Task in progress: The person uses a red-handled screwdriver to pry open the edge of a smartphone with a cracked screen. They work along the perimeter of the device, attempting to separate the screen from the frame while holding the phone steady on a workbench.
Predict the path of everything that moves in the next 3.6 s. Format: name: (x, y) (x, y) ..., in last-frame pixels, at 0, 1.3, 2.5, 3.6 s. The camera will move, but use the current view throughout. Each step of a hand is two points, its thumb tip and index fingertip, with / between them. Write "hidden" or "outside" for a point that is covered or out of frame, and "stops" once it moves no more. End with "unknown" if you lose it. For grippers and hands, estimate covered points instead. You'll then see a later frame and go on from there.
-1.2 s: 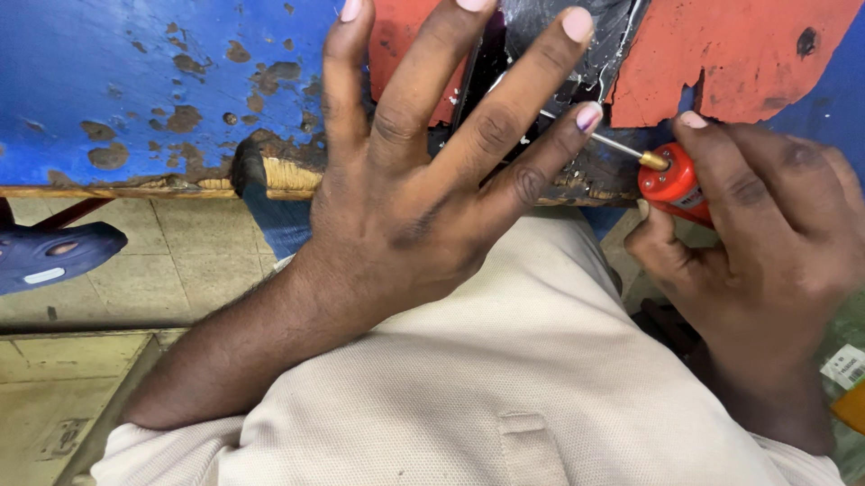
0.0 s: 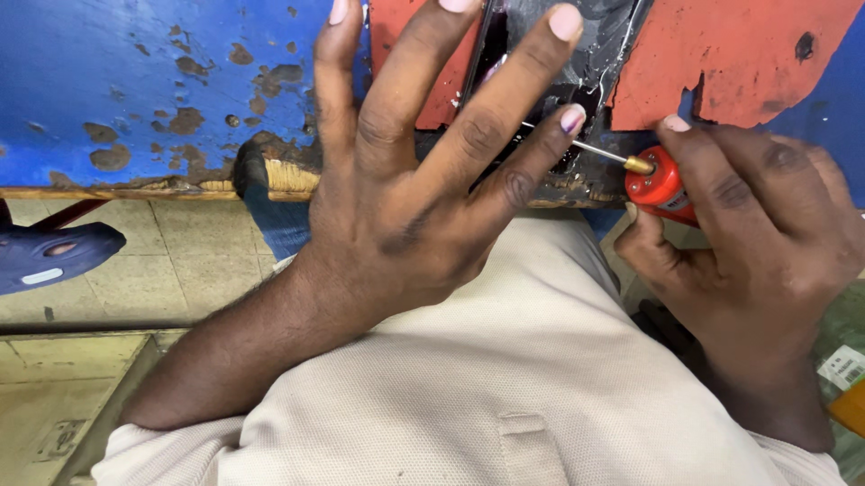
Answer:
red-handled electric screwdriver: (669, 188) (676, 194) (752, 198) outside
black smartphone with cracked screen: (557, 54) (542, 52) (552, 82) (543, 114)
left hand: (503, 171)/(560, 116) (524, 189)/(555, 140) (436, 193)/(408, 59) (512, 193)/(448, 48)
right hand: (651, 206)/(678, 138) (660, 204)/(687, 151) (731, 222)/(774, 161) (662, 185)/(700, 123)

